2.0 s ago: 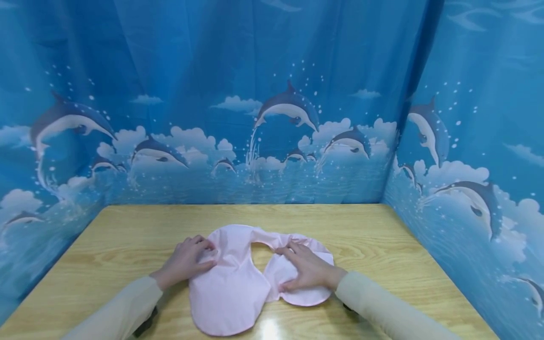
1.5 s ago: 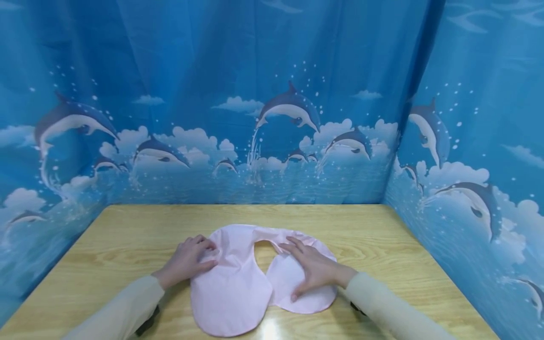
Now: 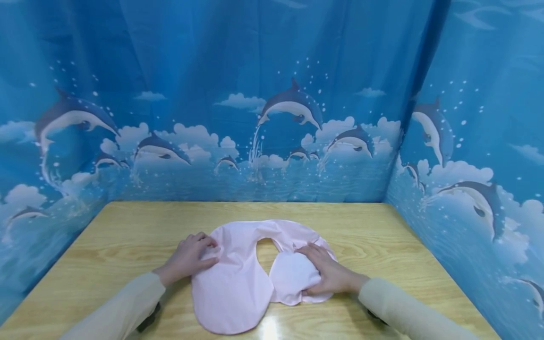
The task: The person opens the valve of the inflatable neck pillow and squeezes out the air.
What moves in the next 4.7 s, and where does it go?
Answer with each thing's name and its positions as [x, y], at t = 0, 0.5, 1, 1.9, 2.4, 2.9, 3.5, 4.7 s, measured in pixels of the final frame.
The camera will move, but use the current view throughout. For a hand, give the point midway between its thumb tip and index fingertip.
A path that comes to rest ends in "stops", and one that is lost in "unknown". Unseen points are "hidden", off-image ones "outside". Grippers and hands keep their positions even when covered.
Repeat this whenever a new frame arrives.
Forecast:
right hand: [299, 273] [288, 279] [276, 279] [276, 273] [284, 257] [288, 253] [283, 260] [282, 261]

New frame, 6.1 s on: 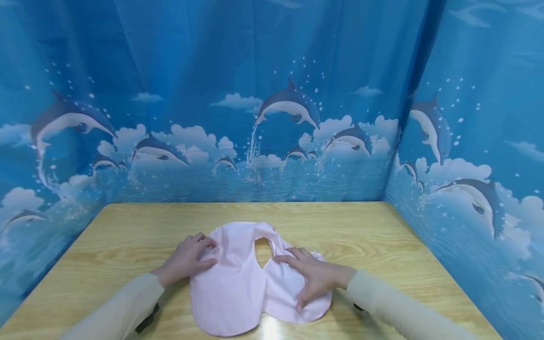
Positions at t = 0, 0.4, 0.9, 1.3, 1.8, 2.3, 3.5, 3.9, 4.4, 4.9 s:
right hand: [284, 284] [291, 287] [288, 280] [286, 278] [279, 278] [278, 281] [275, 282] [274, 272] [266, 267] [262, 268]

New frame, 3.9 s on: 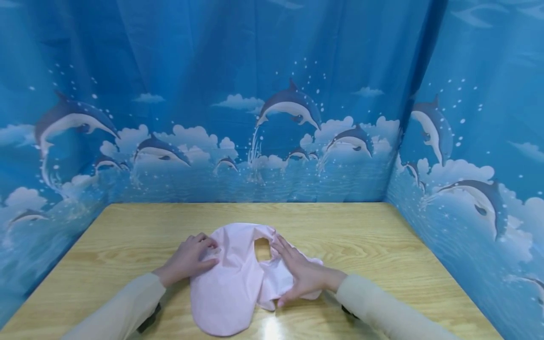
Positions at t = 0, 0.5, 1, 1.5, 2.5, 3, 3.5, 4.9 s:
right hand: [275, 272] [267, 267] [263, 268] [256, 284] [253, 284] [250, 283] [254, 278] [243, 280]

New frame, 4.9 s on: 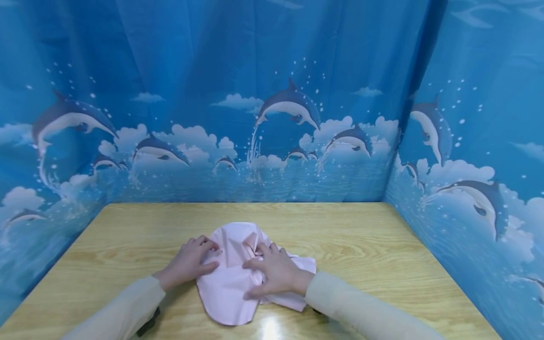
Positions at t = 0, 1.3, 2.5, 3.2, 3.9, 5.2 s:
right hand: [242, 280] [250, 270] [240, 268] stops

